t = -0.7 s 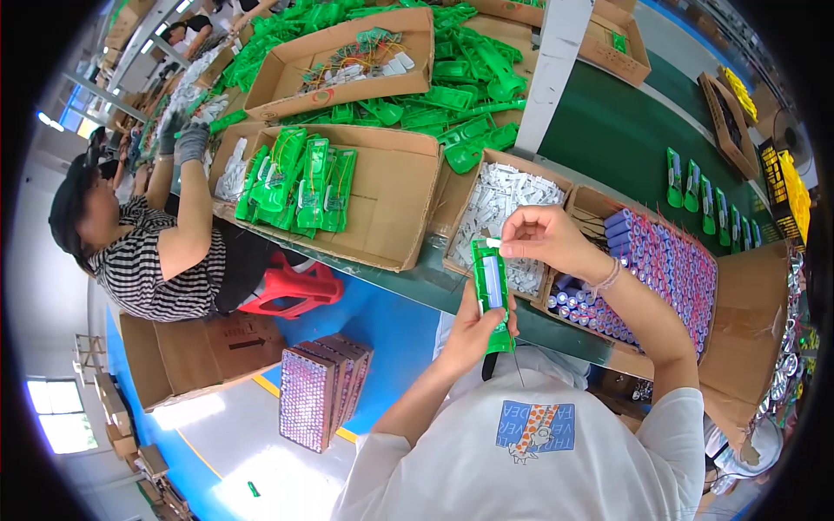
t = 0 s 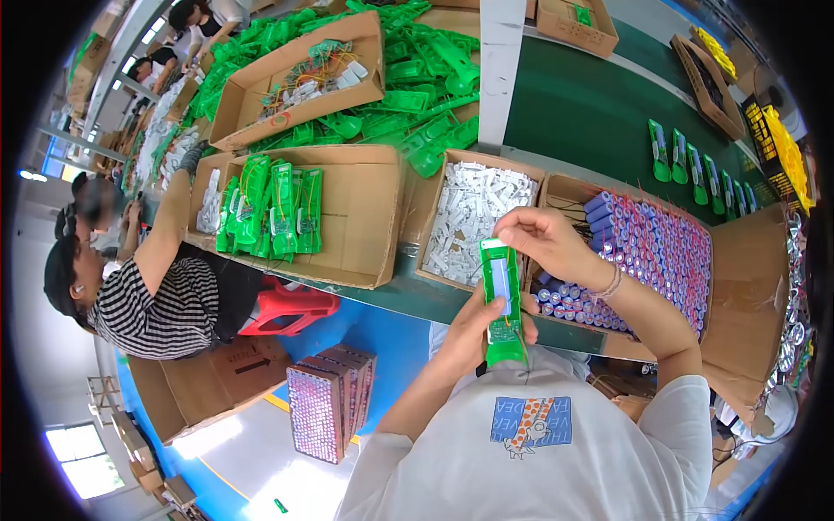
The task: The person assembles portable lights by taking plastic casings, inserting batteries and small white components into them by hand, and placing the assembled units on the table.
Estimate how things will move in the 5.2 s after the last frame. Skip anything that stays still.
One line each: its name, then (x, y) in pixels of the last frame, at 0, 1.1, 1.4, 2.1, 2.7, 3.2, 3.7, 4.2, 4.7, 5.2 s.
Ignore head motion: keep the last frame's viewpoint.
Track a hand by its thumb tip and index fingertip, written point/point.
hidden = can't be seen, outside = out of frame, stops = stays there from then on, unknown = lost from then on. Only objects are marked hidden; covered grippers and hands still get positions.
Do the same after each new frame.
green plastic light casing with battery: (502, 302) (481, 276) (539, 284) (655, 143) stops
green plastic light casing with wires: (281, 208) (281, 208) (281, 208) (390, 223) (495, 278) (501, 290) (499, 281) (533, 290) (509, 292) (528, 314)
small white plastic piece: (493, 244) (460, 238) (534, 237) hidden hidden hidden hidden hidden hidden hidden
purple cylindrical battery: hidden (555, 267) (555, 267) (555, 267) (555, 267) (555, 267) (555, 267) (555, 268) (555, 268) (526, 299)
left hand: (503, 296)/(510, 274) (500, 276)/(489, 255) (543, 287)/(527, 253) (421, 239)/(414, 214) (503, 288)/(498, 253) (515, 322)/(513, 267) (510, 308)/(504, 278) (531, 321)/(527, 278) (519, 316)/(516, 281) (538, 329)/(534, 279)
right hand: (502, 241)/(496, 241) (528, 300)/(528, 298) (553, 262)/(548, 237) (604, 153)/(595, 134) (545, 319)/(532, 319) (554, 293)/(549, 282) (550, 296)/(554, 292) (543, 319)/(547, 306) (562, 263)/(558, 253) (546, 324)/(528, 306)

